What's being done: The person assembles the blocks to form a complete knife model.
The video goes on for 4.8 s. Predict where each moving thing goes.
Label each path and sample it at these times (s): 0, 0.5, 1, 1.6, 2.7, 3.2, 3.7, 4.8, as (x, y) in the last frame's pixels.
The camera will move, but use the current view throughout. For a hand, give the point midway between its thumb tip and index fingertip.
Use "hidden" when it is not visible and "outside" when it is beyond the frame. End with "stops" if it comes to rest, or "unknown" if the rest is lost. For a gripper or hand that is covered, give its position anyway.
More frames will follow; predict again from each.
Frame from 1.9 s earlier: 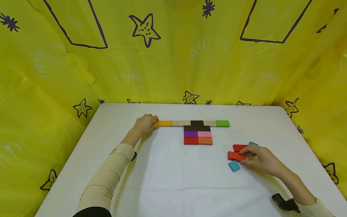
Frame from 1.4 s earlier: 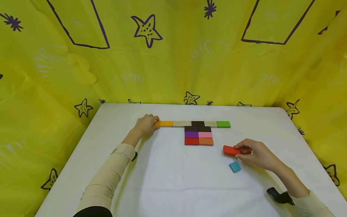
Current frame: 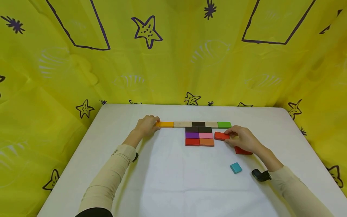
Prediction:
red rectangular block: (222, 136) (220, 134) (219, 131) stops
red rectangular block: (243, 151) (243, 151) (243, 151) (243, 151) (243, 151) (243, 150) (243, 150) (232, 145)
right hand: (229, 138) (226, 136) (225, 134) (225, 133) (244, 147) (248, 151) (249, 152) (238, 148)

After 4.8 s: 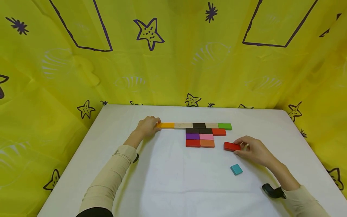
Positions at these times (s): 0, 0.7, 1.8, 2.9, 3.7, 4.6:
red rectangular block: (232, 146) (224, 143) (220, 138) stops
right hand: (238, 149) (230, 145) (227, 140) (231, 141) (250, 145) (258, 151)

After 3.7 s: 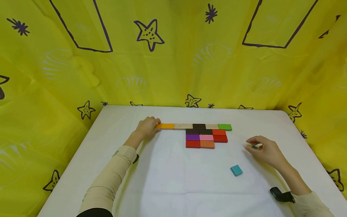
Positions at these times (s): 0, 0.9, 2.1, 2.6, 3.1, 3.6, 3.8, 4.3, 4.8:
small blue square block: (256, 148) (255, 150) (247, 145) (241, 140) (235, 136) (231, 135) stops
right hand: (250, 146) (258, 152) (251, 147) (244, 142) (239, 138) (235, 137) (234, 137) stops

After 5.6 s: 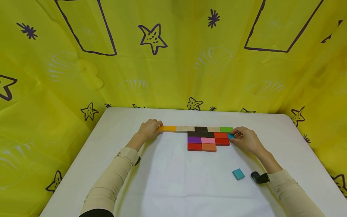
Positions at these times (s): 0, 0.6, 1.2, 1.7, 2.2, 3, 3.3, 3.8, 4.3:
small teal square block: (239, 174) (239, 174) (239, 174) (239, 174) (239, 174) (239, 174) (238, 173) (233, 168) (228, 159)
right hand: (235, 137) (233, 137) (240, 143) (242, 154) (243, 164) (241, 173) (240, 173) (236, 170) (231, 162)

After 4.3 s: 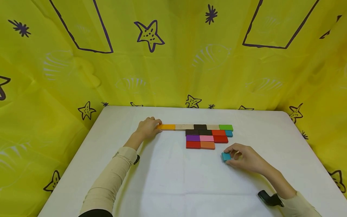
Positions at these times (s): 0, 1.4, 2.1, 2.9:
small teal square block: (226, 157) (219, 146) stops
right hand: (229, 159) (221, 149) stops

